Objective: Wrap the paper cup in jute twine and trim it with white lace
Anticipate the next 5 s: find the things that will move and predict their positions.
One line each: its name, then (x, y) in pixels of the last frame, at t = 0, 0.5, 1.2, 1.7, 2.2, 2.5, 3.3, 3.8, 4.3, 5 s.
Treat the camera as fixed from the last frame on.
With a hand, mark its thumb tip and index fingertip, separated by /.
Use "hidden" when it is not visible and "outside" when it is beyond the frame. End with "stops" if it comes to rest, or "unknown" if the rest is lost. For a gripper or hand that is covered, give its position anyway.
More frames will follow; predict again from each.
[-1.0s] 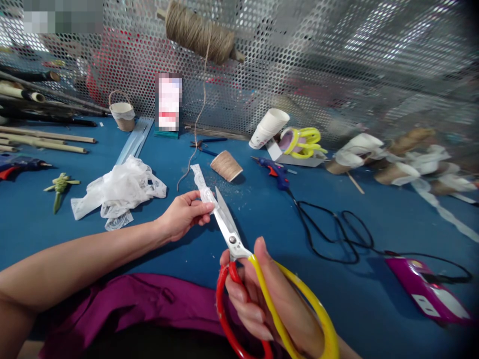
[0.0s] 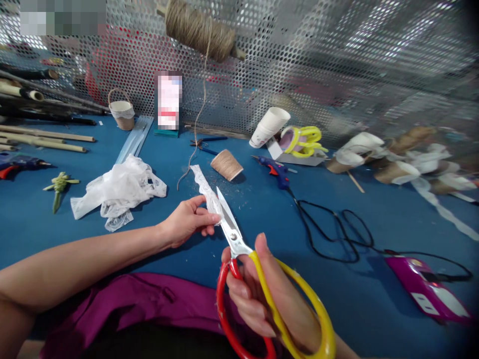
scissors with red and yellow handles: (244, 256) (242, 255) (242, 252) (242, 248) (244, 249) (243, 249) (242, 251) (240, 246) (238, 240) (237, 238)
left hand: (228, 217)/(217, 209) (229, 221)/(216, 211) (230, 225)/(217, 215) (230, 230)/(219, 217) (228, 232)/(219, 218) (228, 229)/(216, 217) (211, 204)/(207, 209) (211, 207)/(206, 214) stops
right hand: (256, 231)/(226, 259) (257, 231)/(225, 257) (251, 228)/(226, 253) (255, 223)/(229, 250) (248, 224)/(226, 248) (247, 225)/(226, 247) (248, 225)/(222, 245) (256, 219)/(225, 242) (253, 214)/(224, 236) (243, 216)/(225, 232)

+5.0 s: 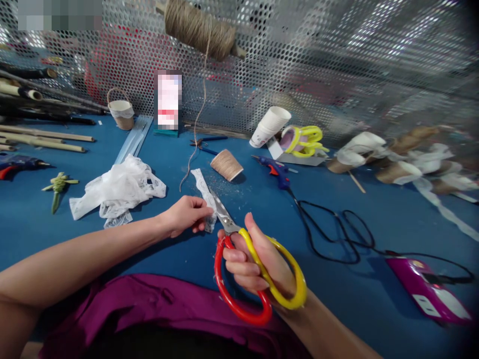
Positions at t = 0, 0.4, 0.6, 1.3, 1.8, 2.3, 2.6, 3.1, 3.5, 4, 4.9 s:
scissors with red and yellow handles: (237, 239) (235, 237) (234, 235) (235, 235) (232, 233) (234, 229) (234, 229) (232, 227) (233, 228) (231, 229) (237, 231)
white lace strip: (208, 198) (208, 198) (209, 198) (209, 200) (209, 201) (209, 202) (210, 203) (209, 205) (206, 213) (206, 214) (208, 203)
left hand: (212, 210)/(207, 217) (214, 212)/(208, 219) (214, 212)/(209, 221) (215, 216)/(211, 225) (214, 217)/(211, 226) (212, 221)/(208, 226) (212, 223)/(208, 227) (212, 224)/(207, 229) (212, 230)/(205, 234) (200, 178)/(197, 177) (205, 169)/(201, 164)
right hand: (243, 217)/(225, 233) (247, 213)/(223, 232) (248, 210)/(224, 231) (243, 214)/(230, 233) (245, 208)/(221, 230) (246, 205)/(223, 227) (243, 205)/(221, 226) (242, 203)/(221, 227) (241, 204)/(219, 226) (240, 204)/(218, 225) (254, 208)/(220, 229)

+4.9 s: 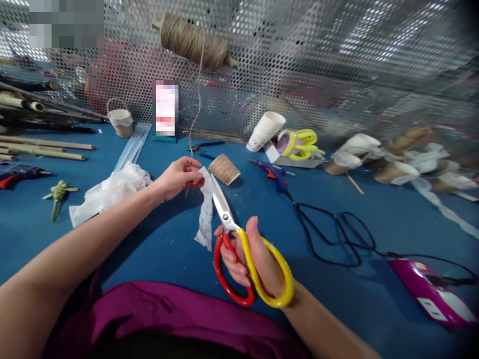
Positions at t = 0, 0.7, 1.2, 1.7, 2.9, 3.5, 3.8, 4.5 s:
scissors with red and yellow handles: (235, 235) (241, 245) (248, 246) (249, 246) (250, 245) (250, 245) (251, 246) (280, 227)
white lace strip: (206, 207) (206, 201) (206, 196) (206, 196) (208, 203) (210, 205) (210, 208) (203, 203)
left hand: (203, 174)/(198, 169) (208, 177)/(205, 164) (208, 178)/(207, 158) (209, 179)/(208, 160) (217, 195)/(215, 176) (219, 201)/(218, 179) (219, 204)/(219, 183) (208, 185)/(207, 184)
right hand: (250, 213)/(218, 234) (265, 238)/(222, 239) (287, 245)/(225, 240) (287, 248)/(227, 239) (281, 240)/(229, 245) (273, 232)/(230, 246) (266, 232)/(231, 246) (274, 227)/(277, 219)

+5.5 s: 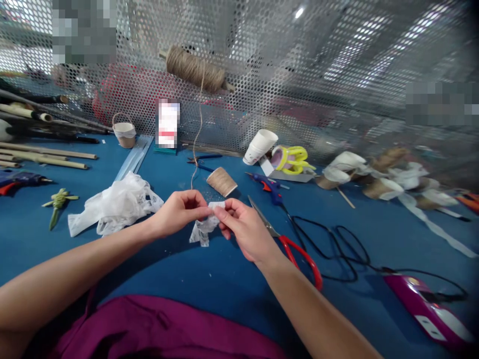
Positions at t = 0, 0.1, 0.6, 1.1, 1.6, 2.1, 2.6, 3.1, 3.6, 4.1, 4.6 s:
white lace strip: (207, 221) (207, 222) (205, 216) (217, 215) (210, 244) (212, 248) (218, 259) (198, 234) (192, 236) (190, 236) (179, 229)
twine-wrapped paper cup: (222, 182) (222, 182) (222, 182) (222, 182) (222, 182) (222, 182) (222, 182) (222, 182) (222, 182) (222, 183) (241, 210)
left hand: (216, 210)/(204, 212) (215, 210)/(203, 211) (206, 195)/(197, 198) (171, 176)/(162, 176) (216, 224)/(213, 227) (139, 201)/(148, 191) (208, 244)/(207, 238) (173, 234)/(163, 235) (167, 228)/(169, 216) (208, 240)/(208, 231) (215, 243)/(212, 244)
right hand: (212, 205)/(217, 213) (213, 205)/(219, 212) (214, 206)/(215, 210) (234, 190)/(232, 197) (203, 231)/(206, 235) (211, 241)/(211, 249) (201, 238)/(201, 242) (222, 239)/(226, 244) (232, 204)/(230, 203) (218, 188)/(228, 173) (231, 216)/(236, 199)

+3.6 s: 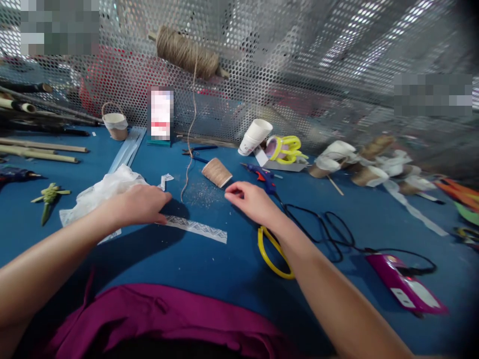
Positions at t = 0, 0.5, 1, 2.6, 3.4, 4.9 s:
white lace strip: (189, 226) (187, 227) (175, 221) (181, 242) stops
twine-wrapped paper cup: (217, 174) (217, 174) (234, 197) (207, 208) (197, 201) (196, 202)
blue hot glue gun: (263, 176) (263, 176) (263, 176) hidden (259, 220) (258, 218)
left hand: (163, 219)/(164, 208) (204, 230)/(204, 222) (211, 232)/(208, 233) (206, 221)/(204, 204) (194, 191)/(193, 193) (194, 192)/(193, 195)
right hand: (227, 195)/(225, 193) (213, 180)/(223, 164) (226, 205)/(230, 189) unknown

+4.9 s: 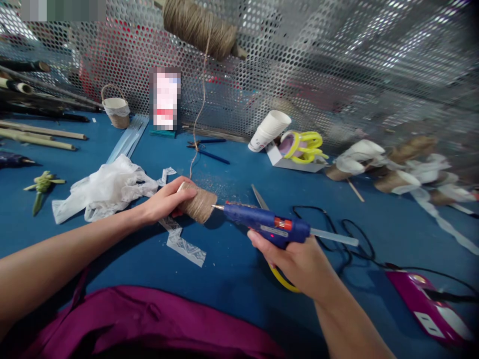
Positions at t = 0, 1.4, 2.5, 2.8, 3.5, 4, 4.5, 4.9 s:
blue hot glue gun: (268, 224) (269, 222) (272, 214) (269, 220) (270, 224) (271, 217) (275, 219) (278, 218)
right hand: (251, 235)/(267, 258) (251, 231)/(263, 250) (251, 225)/(260, 244) (249, 230)/(257, 247) (250, 236)/(261, 257) (251, 227)/(258, 245) (253, 227)/(257, 242) (255, 228)/(262, 247)

